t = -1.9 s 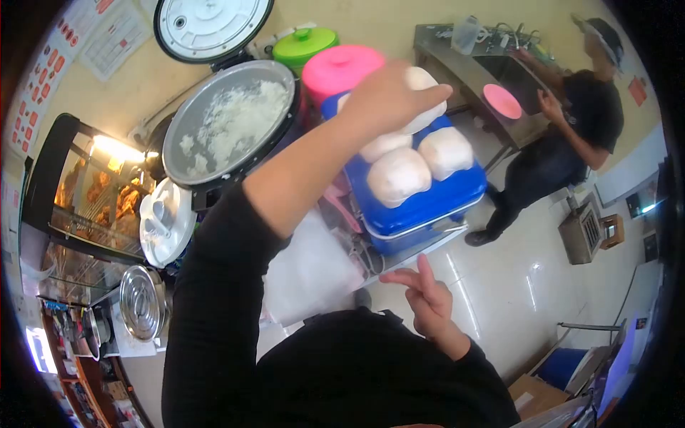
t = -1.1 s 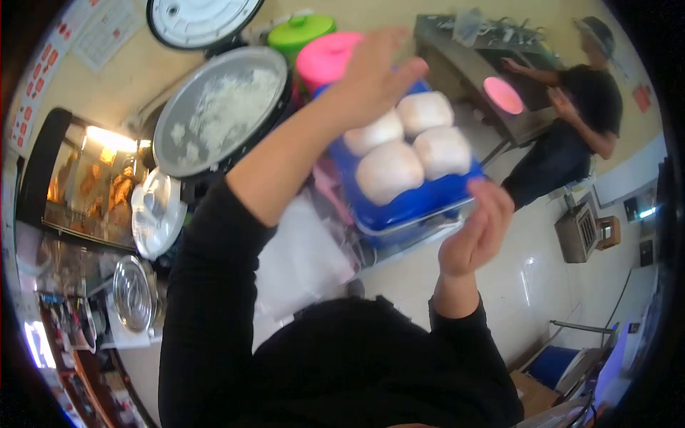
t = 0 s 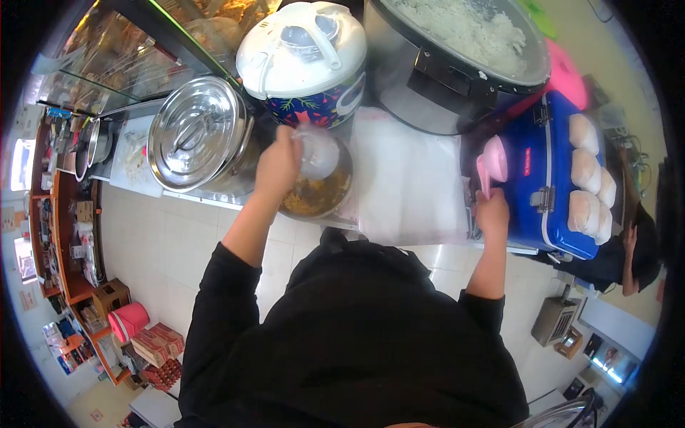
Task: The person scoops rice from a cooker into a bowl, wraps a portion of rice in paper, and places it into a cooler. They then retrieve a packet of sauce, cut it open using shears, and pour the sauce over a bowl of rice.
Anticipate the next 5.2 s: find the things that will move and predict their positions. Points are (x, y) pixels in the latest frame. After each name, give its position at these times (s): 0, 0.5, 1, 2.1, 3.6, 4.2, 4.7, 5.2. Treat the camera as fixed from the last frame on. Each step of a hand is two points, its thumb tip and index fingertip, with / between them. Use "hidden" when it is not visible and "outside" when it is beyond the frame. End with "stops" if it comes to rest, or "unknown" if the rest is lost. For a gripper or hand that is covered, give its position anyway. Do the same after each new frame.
pink plastic rice scoop: (493, 162) (498, 161) (610, 162) outside (456, 11) (428, 4) (415, 24) (430, 9)
small clear plastic cup: (315, 152) (382, 160) (386, 195) (379, 150) stops
left hand: (301, 140)/(293, 140) (371, 141)/(377, 140) (402, 158)/(399, 153) (296, 182)/(303, 169) (321, 145)/(328, 128) (329, 135)/(332, 120) (325, 132)/(328, 119) (319, 133)/(324, 119)
right hand: (479, 192)/(487, 195) (476, 206)/(483, 199) (573, 225)/(585, 198) outside (476, 20)/(471, 20) (440, 17)/(439, 13) (430, 23)/(432, 27) (446, 24)/(449, 13)

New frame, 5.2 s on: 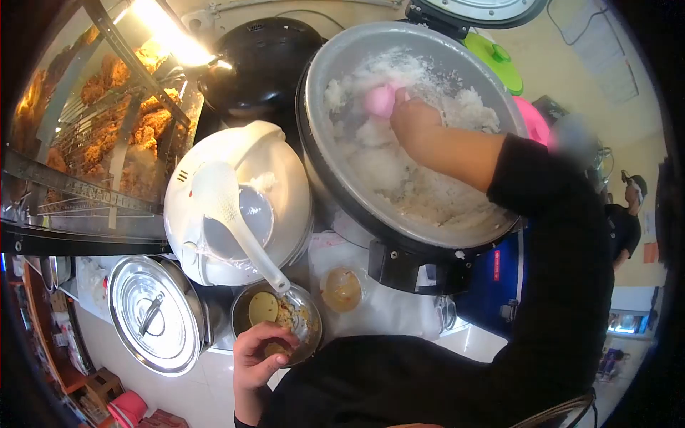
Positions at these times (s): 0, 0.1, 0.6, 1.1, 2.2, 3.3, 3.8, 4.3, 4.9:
pink plastic rice scoop: (382, 101) (382, 104) (387, 165) (395, 185) (361, 330) (436, 136) (425, 122) (426, 167) (390, 186)
left hand: (286, 359)/(285, 331) (280, 359)/(279, 332) (277, 367)/(271, 334) (276, 368)/(268, 334) outside/(245, 426) (247, 355)/(255, 360) (256, 366)/(264, 372) (265, 372)/(264, 377) (268, 375)/(269, 385)
right hand: (402, 118)/(406, 99) (405, 119)/(403, 105) (420, 158)/(407, 154) (434, 184)/(415, 188) (427, 352)/(386, 331) (480, 136)/(467, 114) (452, 123)/(448, 117) (455, 156)/(445, 147) (424, 184)/(406, 183)

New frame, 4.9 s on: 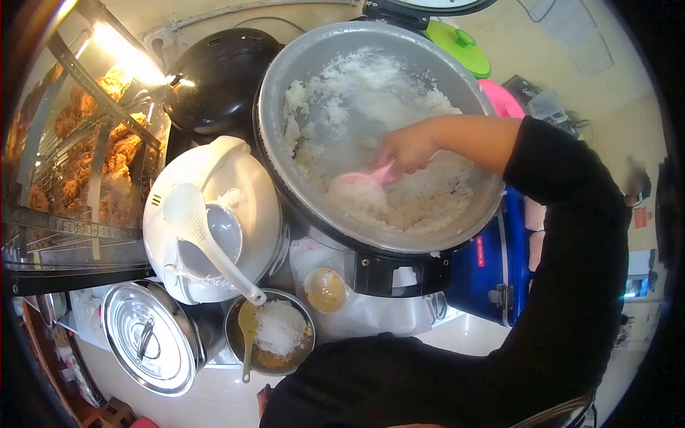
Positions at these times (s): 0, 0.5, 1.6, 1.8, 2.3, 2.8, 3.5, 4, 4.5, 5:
pink plastic rice scoop: (360, 186) (422, 144) outside (279, 389) (386, 122) (400, 166) (396, 173) (346, 163) (425, 106) (493, 195)
left hand: (270, 384)/(273, 393) (273, 384)/(270, 385) (266, 388)/(273, 392) (255, 376)/(264, 380) (273, 385)/(273, 391) (268, 383)/(269, 391) (263, 383)/(266, 393) (267, 385)/(271, 393) stops
right hand: (393, 181)/(375, 182) (442, 138)/(450, 146) (319, 361)/(285, 349) (400, 381)/(373, 357) (412, 108)/(408, 107) (419, 153)/(420, 151) (421, 168)/(412, 175) (364, 160)/(361, 158) (455, 116)/(444, 113) (492, 171)/(484, 184)

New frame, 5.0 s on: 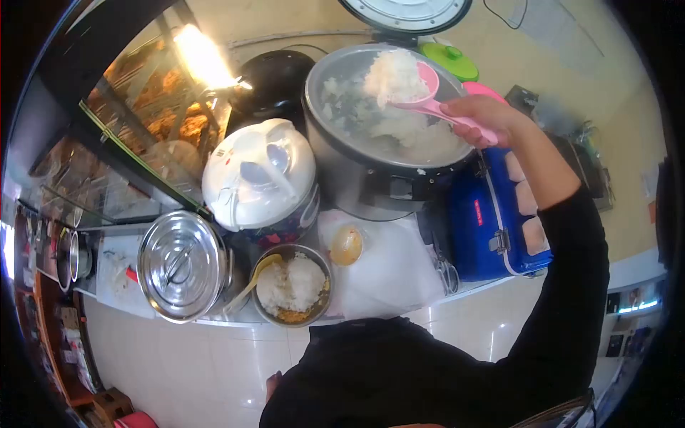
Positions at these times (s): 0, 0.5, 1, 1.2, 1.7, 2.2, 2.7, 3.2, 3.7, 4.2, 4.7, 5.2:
pink plastic rice scoop: (415, 86) (321, 249) (320, 250) (325, 254) (304, 266) (308, 288) (344, 238) (396, 260) stops
left hand: (285, 375)/(280, 377) (266, 365)/(273, 371) (271, 376)/(278, 381) (271, 373)/(278, 379) (275, 375)/(282, 380) (274, 372)/(281, 377) (307, 391)/(313, 395) (272, 422)/(277, 422) (201, 408)/(209, 410) (185, 415)/(187, 417) (87, 354)/(90, 354) (95, 343)/(97, 345)
right hand: (444, 106)/(443, 117) (337, 273)/(331, 262) (340, 275)/(336, 258) (347, 264)/(336, 249) (335, 281)/(311, 264) (343, 302)/(317, 287) (370, 273)/(364, 257) (379, 298)/(388, 285) (170, 376)/(175, 375) (81, 364)/(79, 366) (52, 312)/(51, 311) (19, 247)/(19, 246)

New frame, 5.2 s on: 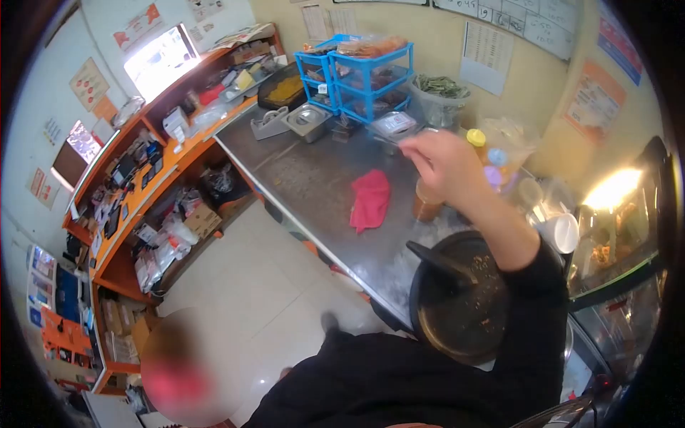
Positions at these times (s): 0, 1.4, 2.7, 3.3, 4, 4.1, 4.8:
orange sauce packet: hidden (362, 47) outside hidden hidden hidden hidden
left hand: (299, 365)/(296, 365) (254, 272)/(254, 275) outside unknown
right hand: (412, 154)/(410, 149) (368, 41)/(371, 43) outside unknown

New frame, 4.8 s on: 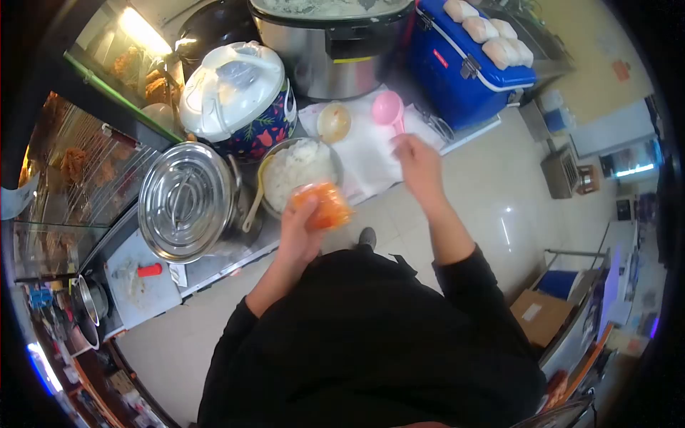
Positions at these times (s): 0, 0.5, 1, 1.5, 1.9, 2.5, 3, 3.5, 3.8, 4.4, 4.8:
orange sauce packet: (321, 205) (360, 164) (379, 133) (397, 144) (407, 141) (422, 144) (426, 146) (427, 137) (426, 130) (421, 131) (402, 147)
metal kitchen shears: (437, 124) (436, 122) (482, 154) (464, 158) (461, 160) (465, 152) (465, 143) (464, 142) (458, 142) (463, 139) (457, 120)
left hand: (312, 198)/(317, 183) (340, 155)/(346, 147) (357, 130)/(363, 120) (381, 140)/(379, 128) (397, 140)/(390, 127) (416, 137)/(411, 133) (424, 138)/(421, 130) (428, 126)/(425, 126) (427, 120)/(425, 122) (422, 121)/(421, 124) (399, 133)/(397, 133)
right hand: (401, 145)/(396, 144) (440, 134)/(447, 131) (463, 172)/(462, 143) (460, 201)/(464, 160) (464, 186)/(469, 168) (472, 171)/(469, 165) (461, 166)/(467, 161) (459, 156)/(456, 162) (445, 147)/(451, 155) (451, 142)/(455, 157) (451, 131)/(457, 132)

